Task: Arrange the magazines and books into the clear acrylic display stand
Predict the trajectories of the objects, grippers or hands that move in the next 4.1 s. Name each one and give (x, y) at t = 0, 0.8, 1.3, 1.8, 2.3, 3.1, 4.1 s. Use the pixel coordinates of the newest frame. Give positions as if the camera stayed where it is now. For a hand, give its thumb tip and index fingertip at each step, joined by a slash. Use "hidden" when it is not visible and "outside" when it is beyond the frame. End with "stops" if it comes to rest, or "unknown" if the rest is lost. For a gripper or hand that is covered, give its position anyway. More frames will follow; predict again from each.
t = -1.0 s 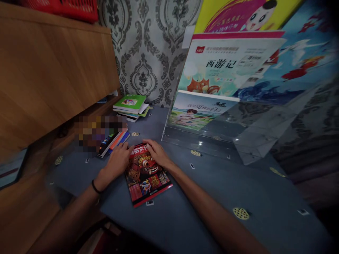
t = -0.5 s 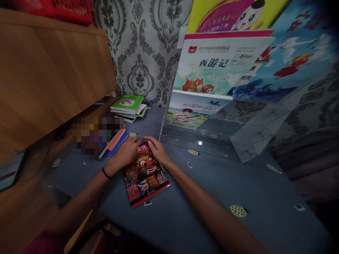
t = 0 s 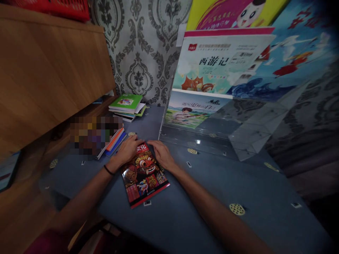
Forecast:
left hand: (137, 144)/(144, 142) (137, 148)/(146, 144) (137, 150)/(147, 148) (142, 154)/(149, 150) (143, 156)/(151, 152) (144, 159)/(153, 158) (147, 165)/(158, 167)
right hand: (153, 148)/(145, 143) (159, 157)/(147, 151) (160, 159)/(147, 152) (158, 157)/(147, 154) (160, 160)/(149, 158) (164, 167)/(153, 164) (167, 170)/(156, 170)

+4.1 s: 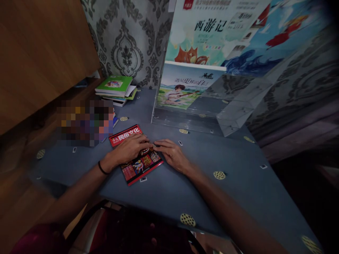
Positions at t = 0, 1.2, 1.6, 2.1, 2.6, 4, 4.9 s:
left hand: (142, 146)/(152, 148) (146, 156)/(158, 157) (152, 162)/(162, 161) (146, 169)/(161, 164) (141, 172)/(156, 168) (118, 194)/(135, 183) (120, 165)/(119, 148)
right hand: (160, 149)/(150, 150) (166, 156)/(157, 159) (168, 155)/(159, 157) (166, 158)/(157, 162) (168, 161)/(158, 164) (158, 172)/(151, 170) (153, 176)/(144, 169)

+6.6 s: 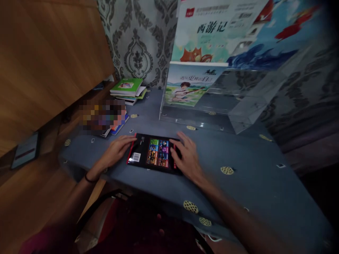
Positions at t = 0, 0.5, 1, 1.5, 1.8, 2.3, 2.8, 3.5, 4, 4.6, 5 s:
left hand: (130, 143)/(137, 140) (134, 144)/(139, 137) (132, 156)/(137, 138) (126, 161)/(134, 154) (128, 159)/(135, 150) (132, 149)/(137, 141) (135, 141)/(141, 135) (140, 144)/(149, 135) (145, 143)/(151, 135) (150, 142)/(156, 136) (153, 143)/(163, 137)
right hand: (171, 148)/(167, 141) (132, 171)/(127, 161) (132, 169)/(127, 161) (133, 169)/(129, 162) (133, 169)/(129, 162) (133, 169)/(126, 161) (137, 160)/(133, 151) (144, 152)/(146, 139) (149, 152)/(149, 140) (159, 150)/(159, 141) (167, 150)/(165, 141)

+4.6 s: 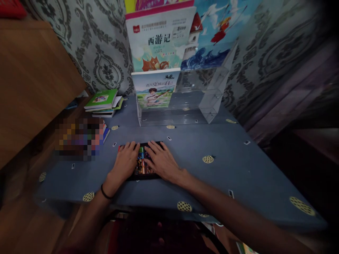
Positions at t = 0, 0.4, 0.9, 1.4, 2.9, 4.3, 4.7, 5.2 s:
left hand: (134, 152)/(139, 144) (137, 152)/(145, 143) (143, 151)/(151, 142) (145, 151)/(156, 142) (154, 167)/(167, 161) (148, 179)/(148, 164) (146, 177)/(148, 167) (143, 162)/(141, 165)
right hand: (144, 158)/(143, 148) (152, 156)/(149, 147) (153, 155)/(149, 146) (164, 141)/(157, 137) (164, 139)/(157, 135) (153, 157)/(150, 145) (153, 158)/(149, 148) (160, 145)/(152, 149)

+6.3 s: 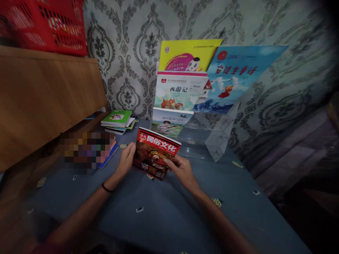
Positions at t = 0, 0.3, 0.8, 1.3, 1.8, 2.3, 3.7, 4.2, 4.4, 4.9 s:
red folk-culture magazine with a black back cover: (154, 155) (151, 154) (160, 138) (160, 145) (160, 146) (166, 142) (175, 116) (174, 119) (174, 119) (171, 121)
left hand: (137, 143)/(134, 153) (135, 146)/(134, 153) (143, 133)/(143, 140) (145, 143)/(146, 147) (145, 144)/(145, 147) (150, 140)/(152, 136) (157, 115)/(157, 113) (156, 118)/(157, 117) (156, 118)/(157, 117) (155, 120)/(156, 119)
right hand: (163, 159)/(161, 159) (160, 160)/(157, 161) (169, 143)/(164, 143) (172, 146)/(165, 146) (172, 147)/(169, 150) (177, 145)/(175, 144) (188, 120)/(183, 116) unknown

